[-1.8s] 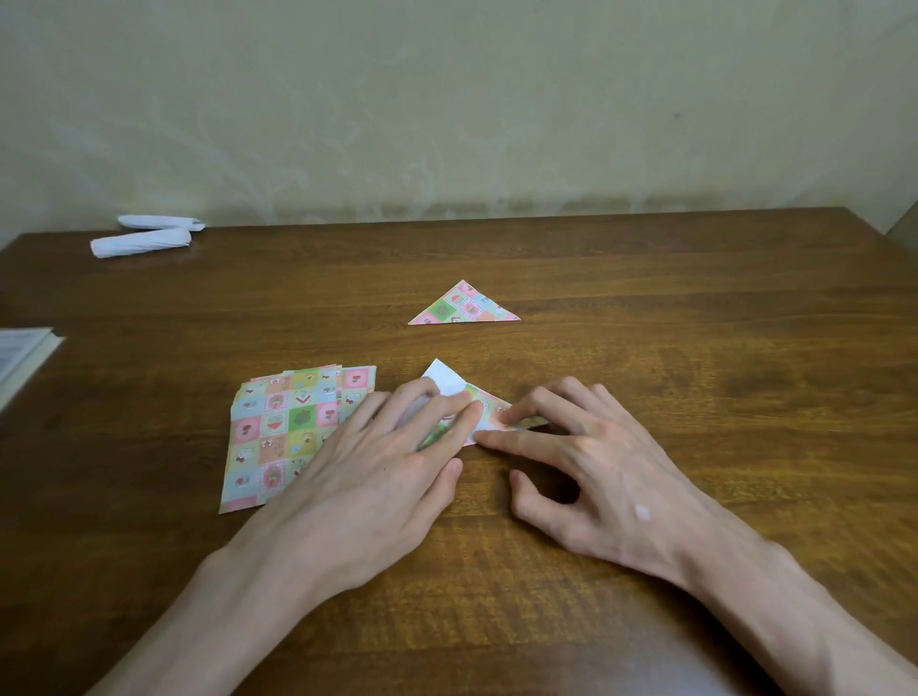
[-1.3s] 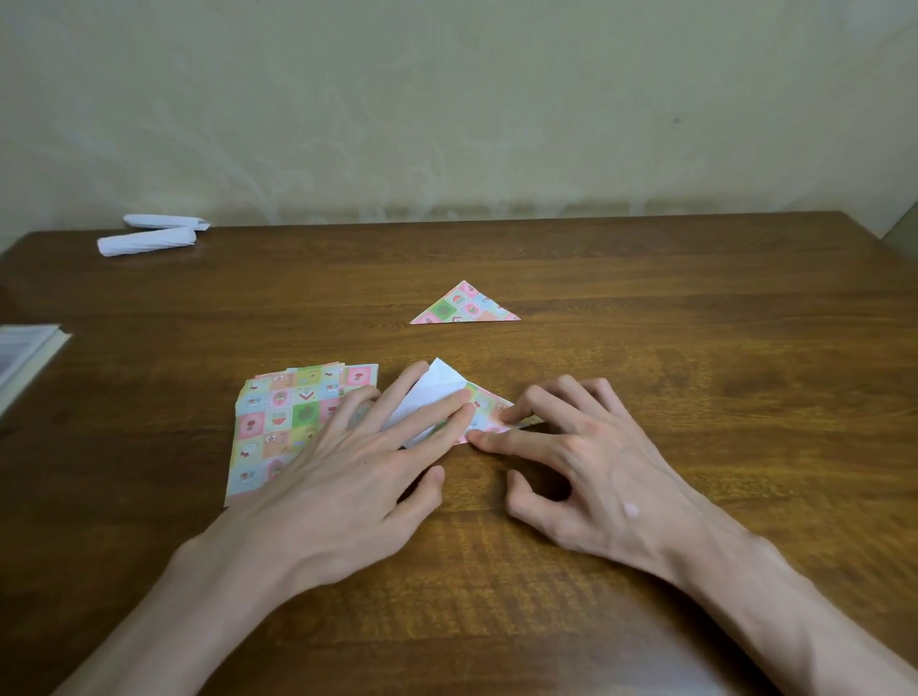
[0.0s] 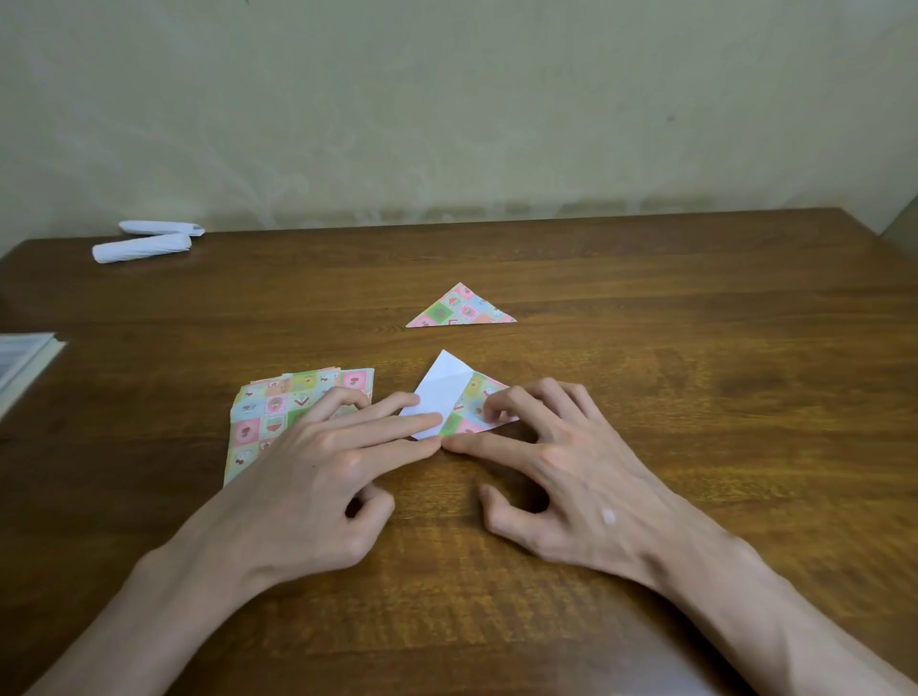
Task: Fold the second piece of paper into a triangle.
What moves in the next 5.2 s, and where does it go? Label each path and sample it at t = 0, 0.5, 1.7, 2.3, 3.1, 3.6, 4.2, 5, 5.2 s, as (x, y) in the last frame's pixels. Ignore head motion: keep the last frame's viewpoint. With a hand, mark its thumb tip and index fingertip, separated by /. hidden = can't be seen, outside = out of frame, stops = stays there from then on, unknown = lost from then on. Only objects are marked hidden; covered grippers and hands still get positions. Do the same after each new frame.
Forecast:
left hand: (376, 483)/(441, 444) (376, 480)/(443, 443) (388, 470)/(453, 440) (384, 470)/(444, 446) (377, 470)/(435, 452) (397, 479)/(455, 441) (421, 485)/(474, 448) (436, 480)/(487, 430) (432, 481)/(485, 435)
right hand: (486, 494)/(454, 439) (487, 475)/(461, 439) (516, 445)/(499, 437) (560, 418)/(546, 425) (578, 411)/(569, 426) (512, 444)/(487, 421) (473, 436)/(498, 354) (522, 394)/(542, 315) (563, 372)/(551, 318)

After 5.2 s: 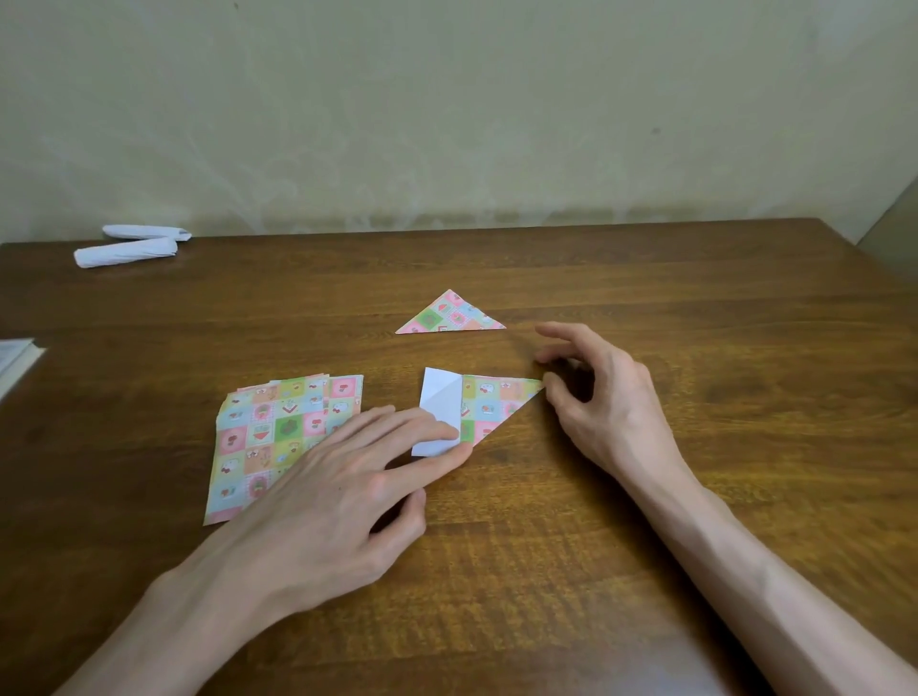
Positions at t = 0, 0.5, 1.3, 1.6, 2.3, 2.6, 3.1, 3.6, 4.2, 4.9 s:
patterned origami sheet with white back: (468, 406) (448, 402) stops
left hand: (421, 489)/(473, 441) (431, 489)/(468, 414) (461, 457)/(457, 452) (458, 441)/(454, 442) (444, 456)/(453, 436) (432, 468)/(456, 434) (432, 474)/(457, 435) (429, 473)/(454, 435) (428, 477)/(451, 439) (401, 480)/(434, 448)
right hand: (551, 379)/(539, 325) (511, 403)/(487, 393) (496, 442)/(474, 422) (489, 465)/(472, 438) (504, 469)/(474, 448) (504, 468)/(474, 449) (505, 469)/(471, 445) (504, 468)/(469, 445) (500, 471)/(469, 457) (479, 490)/(442, 437)

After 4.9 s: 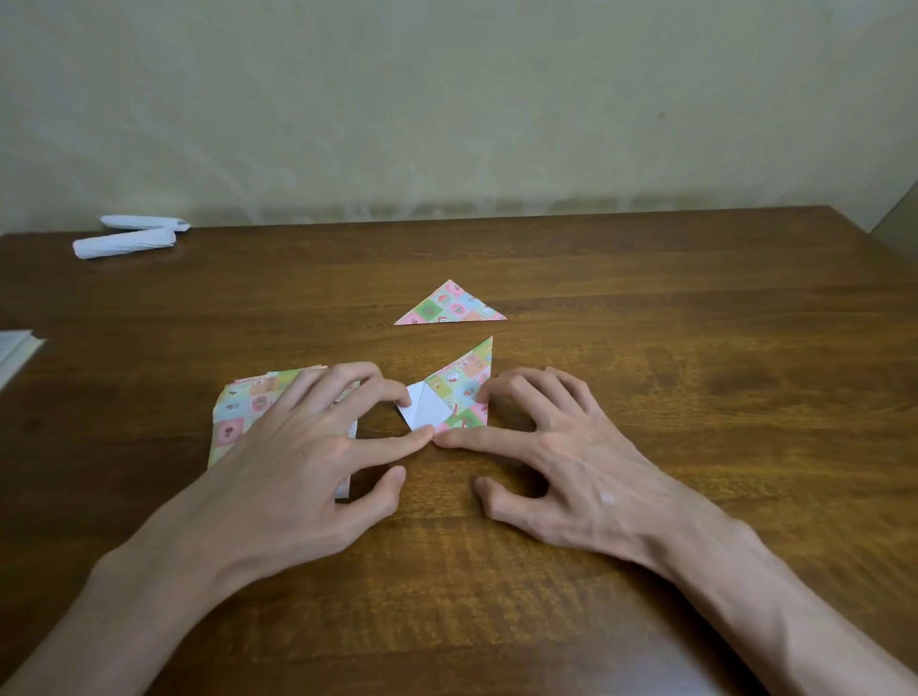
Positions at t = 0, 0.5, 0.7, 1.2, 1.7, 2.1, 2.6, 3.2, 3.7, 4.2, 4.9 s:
left hand: (398, 472)/(432, 440) (404, 481)/(433, 452) (396, 479)/(427, 451) (400, 483)/(431, 454) (374, 465)/(426, 449) (365, 462)/(427, 447) (352, 456)/(422, 446) (424, 493)/(486, 459) (441, 488)/(489, 445) (449, 436)/(457, 422) (438, 413)/(445, 378)
right hand: (477, 484)/(440, 430) (484, 474)/(462, 454) (489, 470)/(464, 452) (500, 461)/(491, 464) (496, 467)/(478, 440) (482, 481)/(436, 436) (493, 457)/(475, 452) (488, 429)/(481, 413) (517, 401)/(515, 393) (505, 454)/(496, 413) (500, 412)/(509, 424)

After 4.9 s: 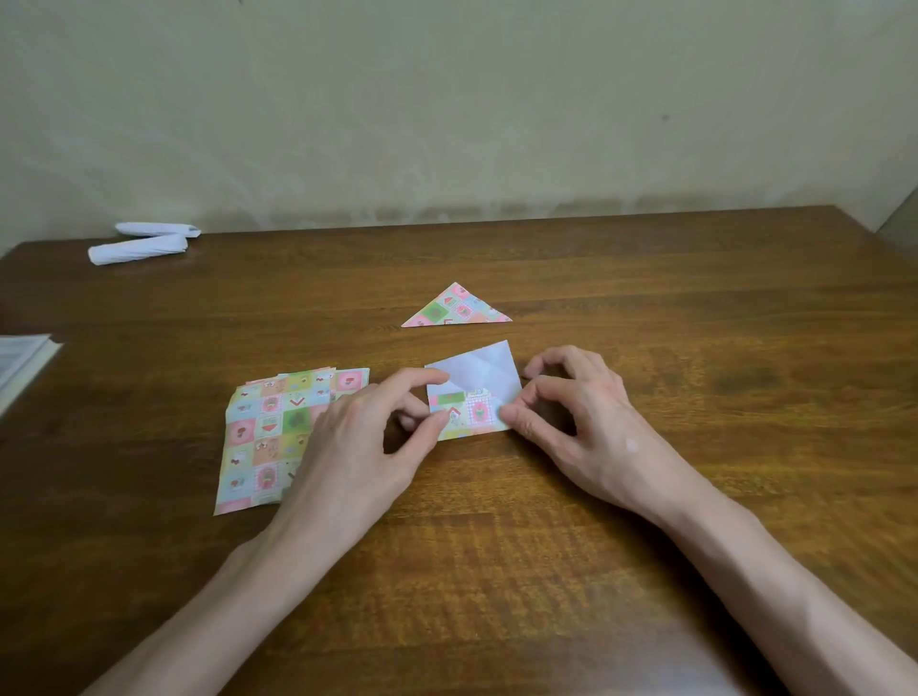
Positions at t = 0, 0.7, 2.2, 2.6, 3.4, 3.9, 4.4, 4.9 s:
left hand: (444, 413)/(451, 379) (451, 421)/(463, 403) (450, 432)/(462, 412) (453, 429)/(466, 410) (458, 428)/(467, 406) (439, 429)/(455, 390) (448, 429)/(457, 393) (445, 433)/(467, 425)
right hand: (505, 412)/(515, 423) (497, 414)/(518, 428) (500, 420)/(501, 410) (496, 427)/(507, 426) (460, 441)/(512, 423) (443, 442)/(507, 425) (453, 442)/(505, 423) (482, 432)/(498, 393)

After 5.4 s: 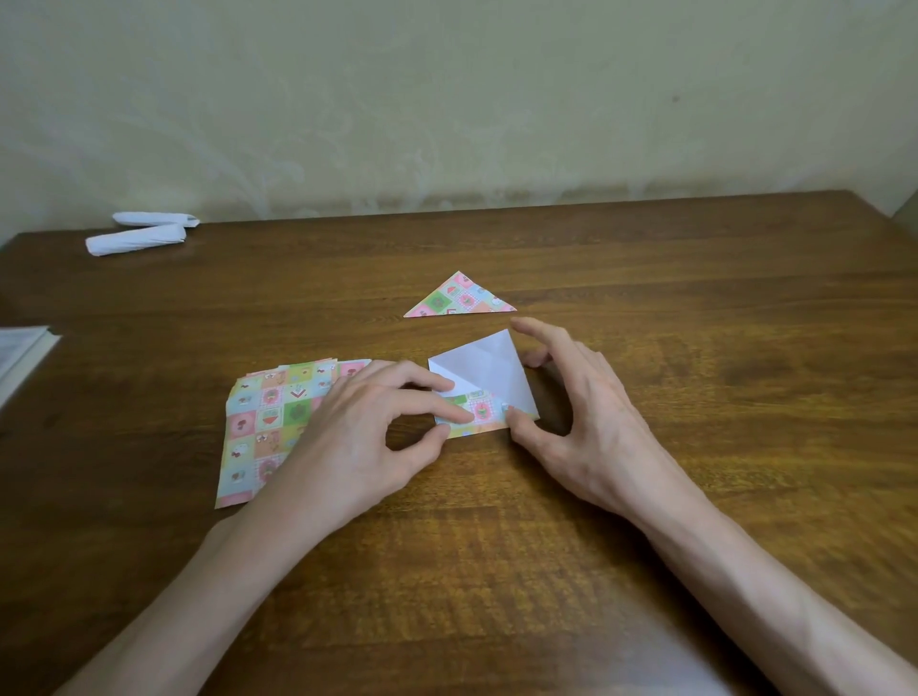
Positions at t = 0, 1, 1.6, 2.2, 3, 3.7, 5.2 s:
patterned origami sheet with white back: (480, 386) (481, 386) (478, 384) (478, 388) (487, 412) (485, 418) (490, 421)
left hand: (449, 425)/(471, 416) (432, 442)/(483, 409) (402, 440)/(478, 426) (382, 441)/(462, 430) (445, 455)/(472, 401) (466, 434)/(461, 397) (468, 440)/(483, 413)
right hand: (514, 418)/(519, 318) (539, 413)/(518, 323) (539, 414)/(525, 322) (524, 382)/(505, 318) (504, 419)/(491, 366) (497, 413)/(484, 390) (508, 418)/(495, 414)

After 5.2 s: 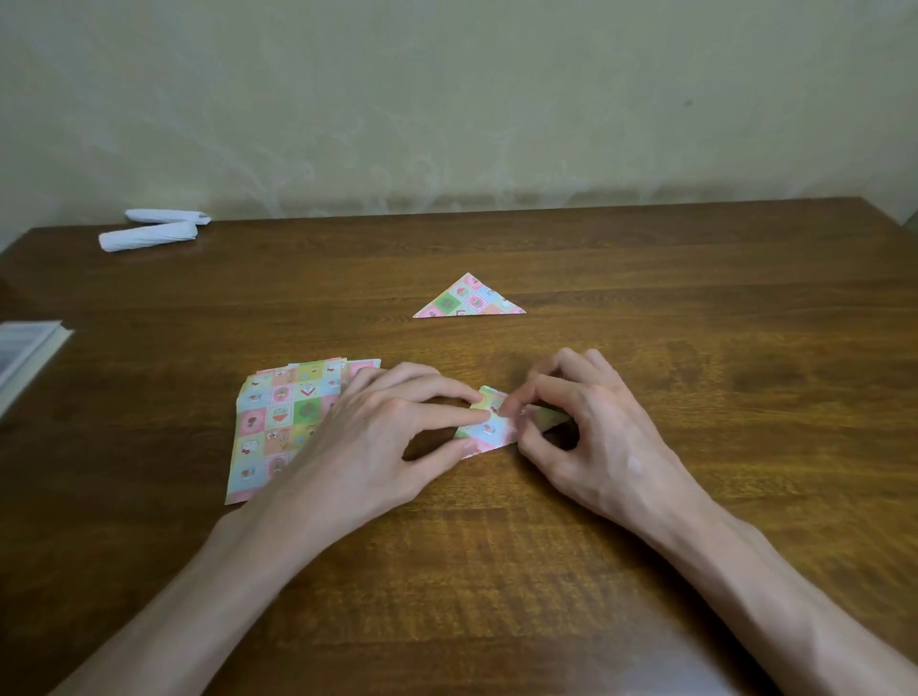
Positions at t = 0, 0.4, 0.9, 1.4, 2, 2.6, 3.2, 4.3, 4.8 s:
left hand: (477, 441)/(491, 415) (470, 446)/(491, 402) (446, 452)/(479, 404) (449, 446)/(479, 397) (476, 448)/(483, 429) (468, 445)/(515, 426) (459, 446)/(520, 424) (463, 442)/(472, 431) (480, 453)/(472, 424)
right hand: (518, 421)/(503, 416) (482, 439)/(496, 414) (463, 451)/(494, 412) (450, 459)/(495, 413) (494, 437)/(493, 370) (519, 424)/(520, 350) (557, 411)/(539, 339) (492, 445)/(483, 408) (487, 435)/(494, 389)

